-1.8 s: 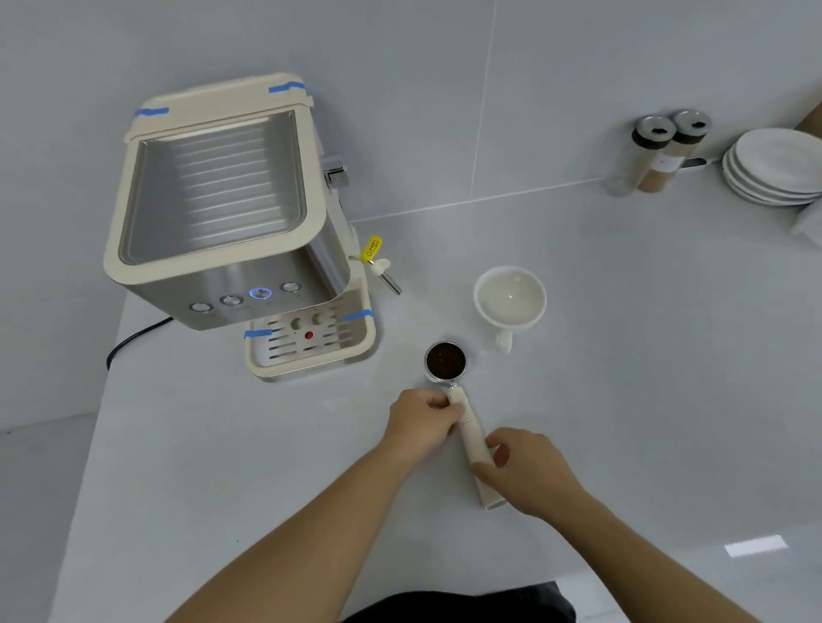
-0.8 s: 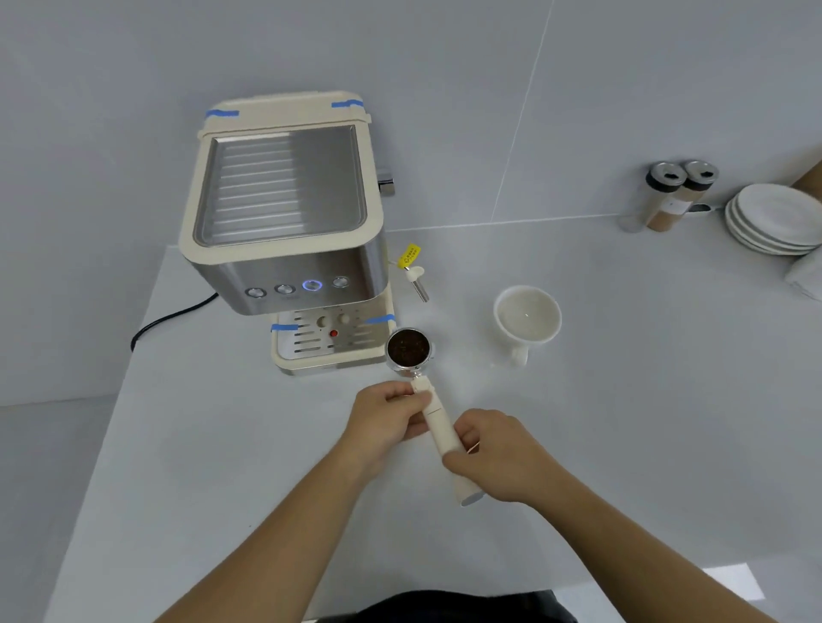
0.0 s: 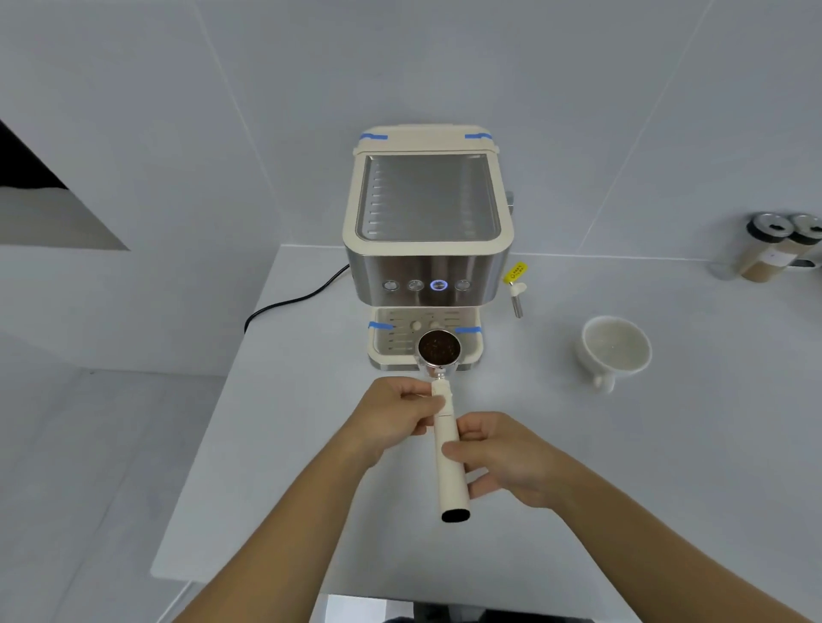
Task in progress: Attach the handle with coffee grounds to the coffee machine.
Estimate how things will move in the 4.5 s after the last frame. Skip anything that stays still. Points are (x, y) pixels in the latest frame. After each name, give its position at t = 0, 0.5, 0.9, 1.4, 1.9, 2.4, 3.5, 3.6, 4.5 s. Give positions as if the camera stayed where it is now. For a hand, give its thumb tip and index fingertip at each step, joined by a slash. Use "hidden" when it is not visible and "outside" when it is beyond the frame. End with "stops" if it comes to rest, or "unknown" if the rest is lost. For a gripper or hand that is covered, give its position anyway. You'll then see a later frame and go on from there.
portafilter with cream handle: (446, 425) (440, 399) (430, 377) (420, 359) (405, 342) (385, 335) (378, 335) (375, 333) (370, 327)
left hand: (440, 400)/(441, 398) (388, 228)/(394, 221) (449, 220)/(444, 199) (451, 218)/(447, 192) (451, 220)/(448, 191) (451, 219)/(447, 188) (450, 219)/(449, 183) (450, 218)/(448, 182) (434, 213)/(445, 182)
right hand: (444, 452)/(437, 445) (434, 423)/(429, 412) (421, 395)/(417, 383) (408, 373)/(405, 362) (392, 351)/(388, 341) (369, 341)/(372, 332) (362, 340)/(368, 329) (357, 334)/(366, 325) (350, 332)/(365, 317)

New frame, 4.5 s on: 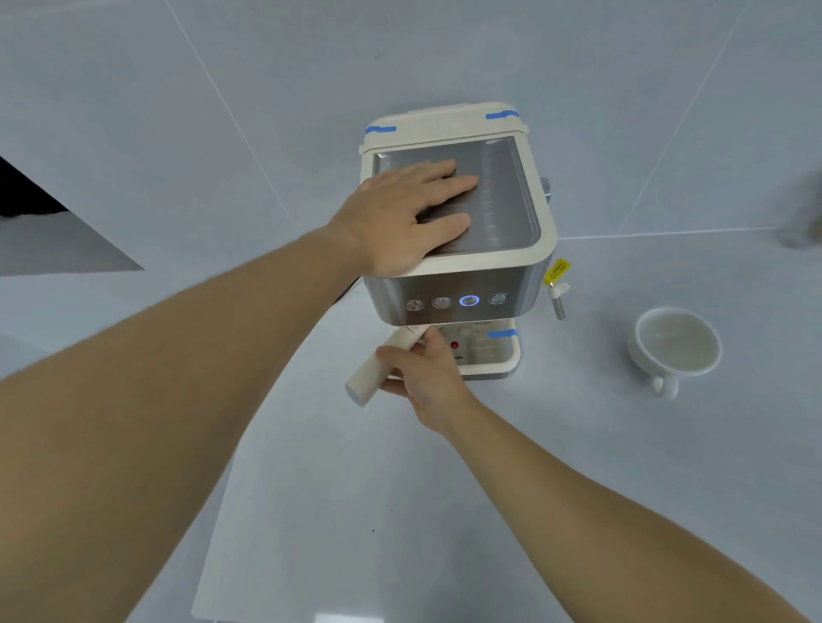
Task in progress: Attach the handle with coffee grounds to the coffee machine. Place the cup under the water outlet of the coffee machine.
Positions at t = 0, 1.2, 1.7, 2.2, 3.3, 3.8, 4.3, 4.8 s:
portafilter with cream handle: (396, 344) (462, 358) stops
white ceramic cup: (676, 344) (676, 344) (676, 344) (676, 344) (690, 339) (686, 339) (643, 358) (552, 376)
left hand: (460, 216)/(469, 176) (485, 219)/(481, 176) (485, 216)/(475, 195) (536, 245)/(558, 242) (652, 356)/(652, 356) (654, 345)/(659, 336) (616, 374)/(615, 364) (527, 401)/(519, 390)
right hand: (374, 354)/(389, 334) (447, 359)/(438, 360) (467, 379)/(450, 378) (618, 345)/(585, 344) (756, 343)/(738, 345) (719, 344)/(706, 334) (677, 349)/(665, 347) (587, 374)/(567, 349)

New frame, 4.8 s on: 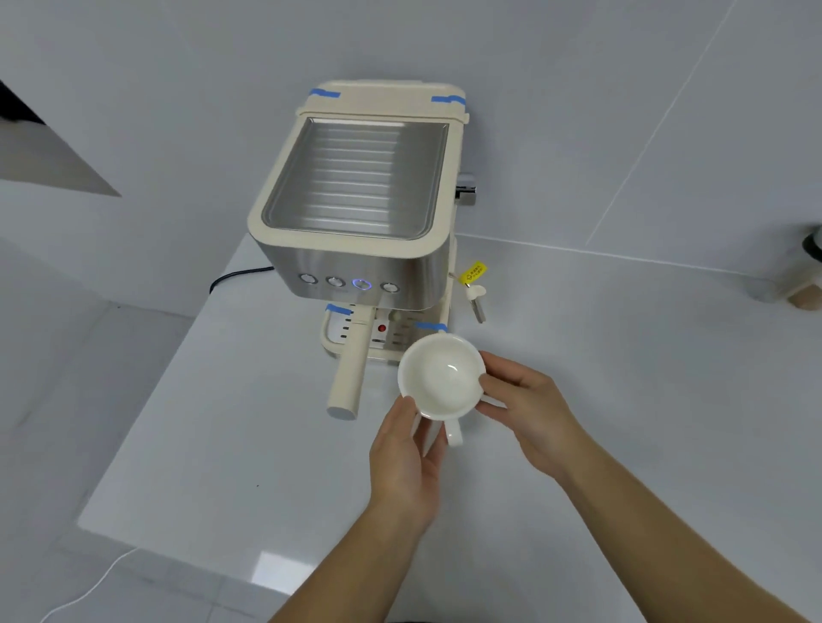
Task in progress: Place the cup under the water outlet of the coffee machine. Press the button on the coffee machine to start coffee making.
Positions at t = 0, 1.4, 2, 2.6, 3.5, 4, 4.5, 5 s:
white ceramic cup: (442, 376) (407, 336) (394, 324) stops
left hand: (414, 396)/(416, 384) (405, 375)/(398, 351) (403, 351)/(385, 333) (414, 357)/(388, 332) (423, 393)/(414, 359) (359, 394)/(370, 357) (317, 292)/(326, 233) (353, 296)/(343, 213)
right hand: (480, 382)/(467, 354) (426, 347)/(419, 321) (415, 332)/(401, 323) (416, 341)/(399, 315) (433, 352)/(433, 346) (465, 309)/(456, 281) (401, 262)/(391, 235) (392, 266)/(397, 231)

